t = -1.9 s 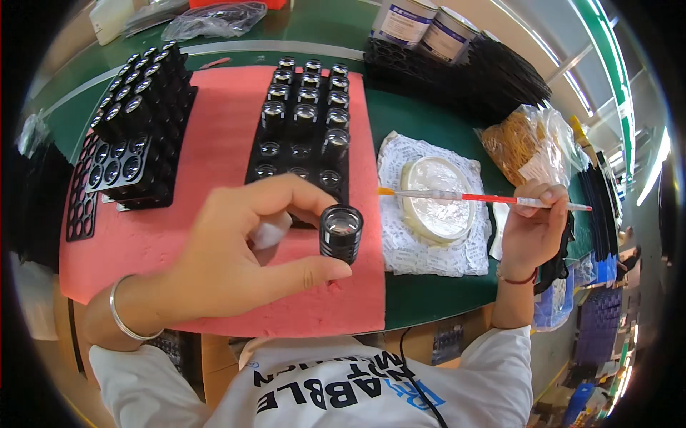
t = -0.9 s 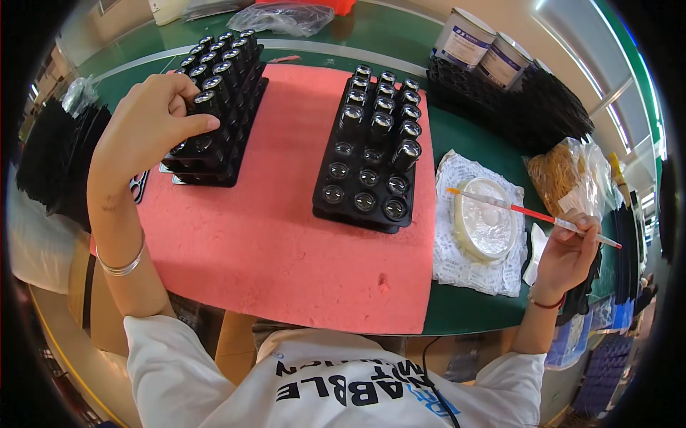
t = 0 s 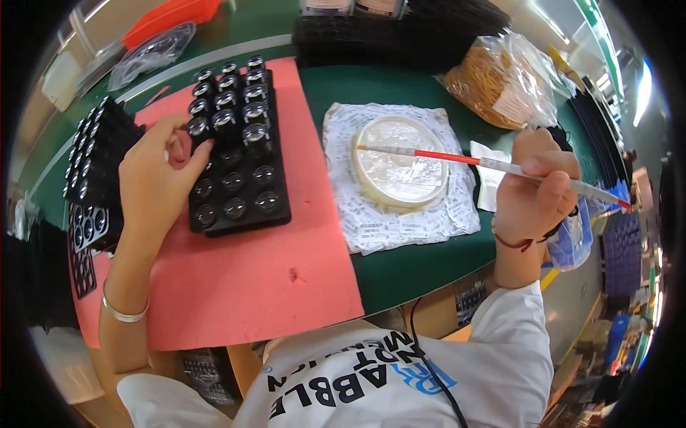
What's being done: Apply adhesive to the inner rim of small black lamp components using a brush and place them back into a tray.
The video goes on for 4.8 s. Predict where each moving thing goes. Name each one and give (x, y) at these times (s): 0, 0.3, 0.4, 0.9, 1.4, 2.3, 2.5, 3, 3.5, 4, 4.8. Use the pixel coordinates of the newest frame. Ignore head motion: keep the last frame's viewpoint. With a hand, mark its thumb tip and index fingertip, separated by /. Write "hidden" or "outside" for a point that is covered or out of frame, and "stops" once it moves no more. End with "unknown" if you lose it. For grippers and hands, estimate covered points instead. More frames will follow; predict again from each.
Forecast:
red-handled brush: (482, 163) (509, 177) (511, 177) (502, 172) (472, 144) (428, 188) (432, 185) (435, 204) (436, 189) (456, 142) (462, 120)
black cylindrical lamp component: (198, 131) (226, 210) (280, 257) (283, 264) (272, 240) (278, 227) (279, 225) (274, 227) (278, 227) (57, 184) (76, 200)
crumpled white tissue: (171, 153) (192, 197) (210, 229) (217, 235) (224, 255) (221, 251) (223, 251) (218, 247) (223, 250) (36, 226) (39, 232)
left hand: (205, 143)/(189, 123) (228, 222)/(218, 190) (262, 270)/(269, 239) (263, 272)/(273, 244) (276, 268)/(266, 233) (275, 260)/(267, 232) (272, 257)/(271, 225) (274, 261)/(264, 232) (273, 259)/(270, 224) (72, 202)/(56, 184) (64, 200)/(52, 204)
right hand: (566, 186)/(534, 168) (563, 186)/(536, 175) (567, 183)/(537, 180) (569, 174)/(535, 173) (561, 119)/(540, 126) (529, 166)/(507, 166) (534, 166)/(508, 164) (547, 186)/(524, 181) (540, 178)/(514, 171) (557, 146)/(536, 146) (561, 143)/(540, 135)

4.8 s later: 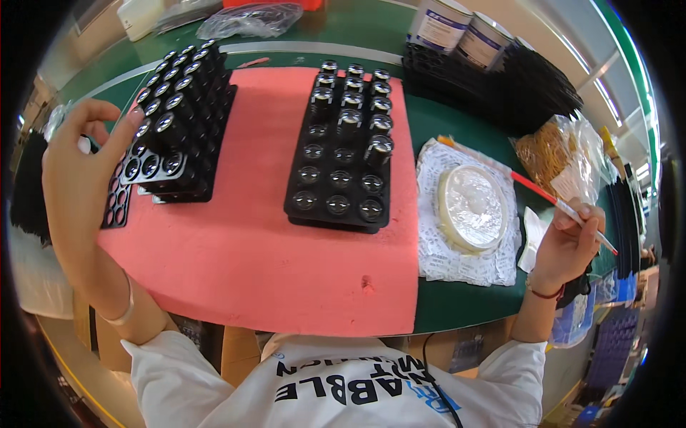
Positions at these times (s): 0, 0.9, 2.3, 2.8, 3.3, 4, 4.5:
red-handled brush: (533, 187) (561, 247) (503, 229) (511, 223) (510, 234) (514, 230) (535, 201)
black cylindrical lamp component: (349, 123) (350, 149) (391, 226) (390, 223) (387, 223) (395, 229) (130, 108)
crumpled white tissue: (86, 144) (311, 147) (341, 234) (340, 235) (337, 233) (343, 239) (78, 154)
left hand: (135, 123)/(114, 121) (353, 170)/(357, 138) (398, 256)/(391, 225) (392, 249)/(393, 215) (396, 251)/(384, 228) (397, 255)/(397, 228) (146, 139)/(129, 99)
right hand: (598, 225)/(586, 215) (599, 270)/(578, 255) (594, 231)/(570, 229) (593, 232)/(572, 228) (596, 238)/(578, 235) (591, 232)/(572, 230) (598, 218)/(585, 218)

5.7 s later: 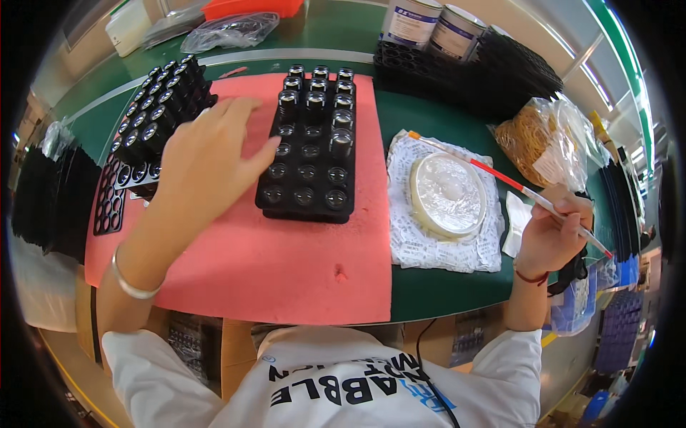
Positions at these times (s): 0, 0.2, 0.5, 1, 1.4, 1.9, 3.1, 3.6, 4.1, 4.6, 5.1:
red-handled brush: (512, 184) (513, 189) (508, 184) (483, 180) (464, 202) (443, 224) (465, 208) (484, 208) (486, 223) (482, 210) (482, 225)
black cylindrical lamp component: (287, 103) (283, 103) (288, 100) (355, 221) (354, 215) (363, 223) (353, 216) (353, 209) (344, 204) stops
crumpled white tissue: hidden hidden hidden (303, 233) (303, 229) (309, 236) (302, 228) (302, 223) stops
left hand: (269, 136)/(249, 111) (281, 116)/(263, 97) (289, 116)/(275, 93) (352, 246)/(354, 221) (355, 234)/(353, 214) (365, 248)/(360, 227) (353, 234)/(352, 220) (350, 230)/(354, 205) (350, 234)/(343, 204) (352, 236)/(339, 204) (354, 238)/(340, 209)
right hand: (581, 218)/(558, 203) (578, 222)/(556, 205) (579, 217)/(561, 202) (566, 200)/(551, 190) (552, 214)/(537, 203) (541, 224)/(523, 214) (549, 220)/(535, 210) (562, 226)/(550, 214) (568, 233)/(557, 223) (561, 222)/(547, 213) (565, 226)/(552, 220)

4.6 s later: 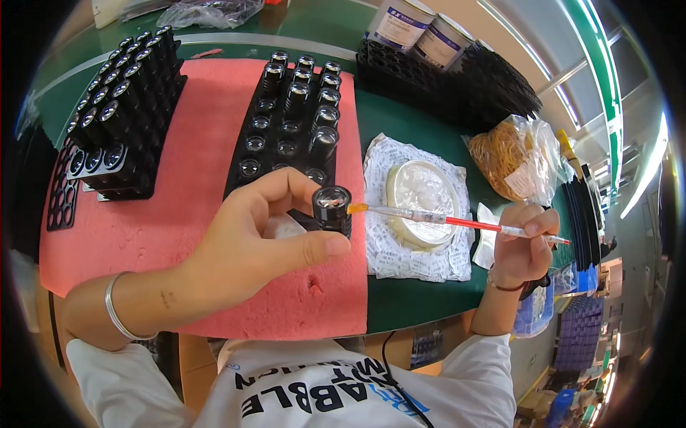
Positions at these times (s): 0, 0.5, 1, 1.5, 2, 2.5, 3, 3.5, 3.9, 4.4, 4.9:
red-handled brush: (466, 223) (465, 238) (463, 217) (469, 205) (483, 200) (480, 196) (481, 201) (468, 180) (460, 176) (464, 165) (426, 216)
black cylindrical lamp component: (332, 211) (333, 215) (337, 218) (343, 223) (121, 95) (110, 140) (111, 140) (102, 143) stops
black cylindrical lamp component: (324, 141) (324, 141) (324, 141) (324, 141) (324, 141) (324, 141) (324, 141) (324, 141) (322, 140) (315, 207) (331, 228)
crumpled white tissue: (283, 227) (282, 228) (284, 232) (288, 237) (57, 139) (110, 130) (165, 128) (213, 129) (236, 162) (266, 203) (263, 236)
left hand: (342, 248)/(325, 210) (341, 250)/(324, 216) (339, 252)/(328, 218) (341, 252)/(346, 216) (102, 138)/(92, 93) (101, 162)/(88, 132) (101, 167)/(85, 140) (295, 180)/(278, 157) (318, 159)/(294, 136) (305, 232)/(309, 197) (324, 249)/(318, 236)
right hand: (543, 239)/(530, 230) (547, 243)/(535, 237) (542, 220)/(526, 216) (543, 211)/(528, 207) (550, 207)/(537, 206) (547, 206)/(534, 204) (550, 213)/(537, 210) (538, 201)/(525, 193) (534, 198)/(520, 192) (535, 212)/(524, 201) (516, 237)/(501, 213)

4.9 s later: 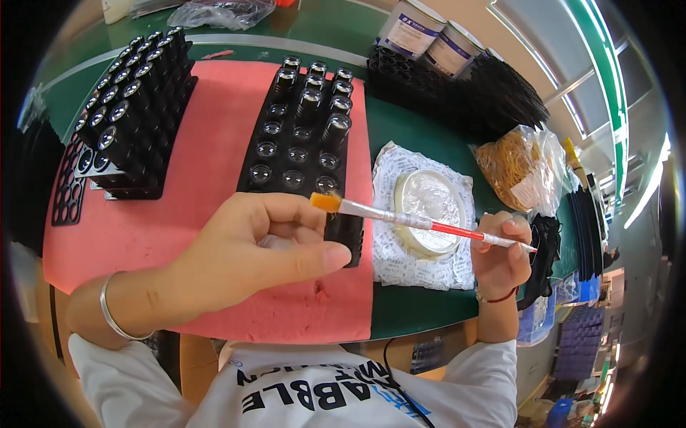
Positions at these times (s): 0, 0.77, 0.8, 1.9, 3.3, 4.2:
red-handled brush: (434, 226) (423, 233) (423, 233) (465, 223) (465, 228) (466, 231)
left hand: (337, 257)/(331, 244) (344, 259)/(338, 256) (344, 258)/(338, 256) (335, 257)/(338, 225) stops
right hand: (520, 249)/(507, 226) (503, 258)/(500, 243) (503, 259)/(500, 245) (537, 242)/(526, 239) (551, 225)/(529, 221) (554, 231)/(532, 227)

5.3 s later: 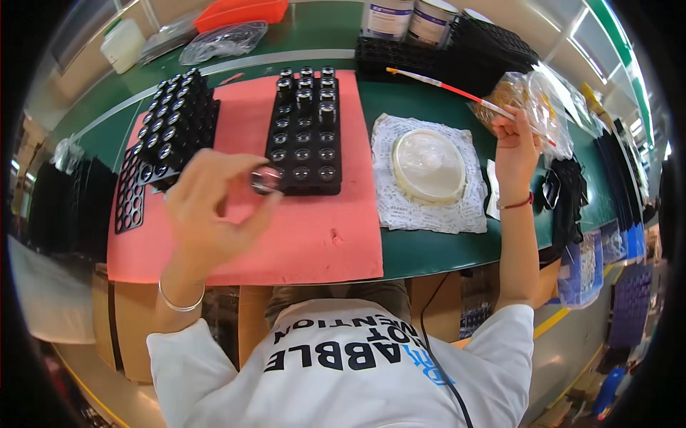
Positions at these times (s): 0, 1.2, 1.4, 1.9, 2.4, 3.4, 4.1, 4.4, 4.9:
red-handled brush: (472, 97) (516, 167) (511, 180) (488, 190) (448, 218) (418, 222) (425, 222) (442, 227) (468, 223)
black cylindrical lamp component: (304, 101) (304, 101) (304, 101) (300, 107) (357, 210) (353, 206) (349, 200) (342, 188) (338, 175)
crumpled white tissue: hidden hidden hidden hidden (315, 217) hidden (305, 230) (300, 223) (300, 189)
left hand: (260, 192)/(255, 169) (208, 169)/(194, 161) (286, 124)/(265, 110) (309, 120)/(298, 102) (353, 229)/(356, 216) (354, 217)/(354, 219) (344, 204)/(349, 214) (333, 194)/(342, 204) (341, 198)/(336, 181)
right hand: (525, 115)/(511, 107) (551, 225)/(544, 205) (539, 237)/(532, 219) (520, 242)/(511, 225) (499, 262)/(492, 248) (469, 263)/(465, 252) (464, 267)/(465, 264) (470, 275)/(473, 270) (508, 273)/(502, 264)

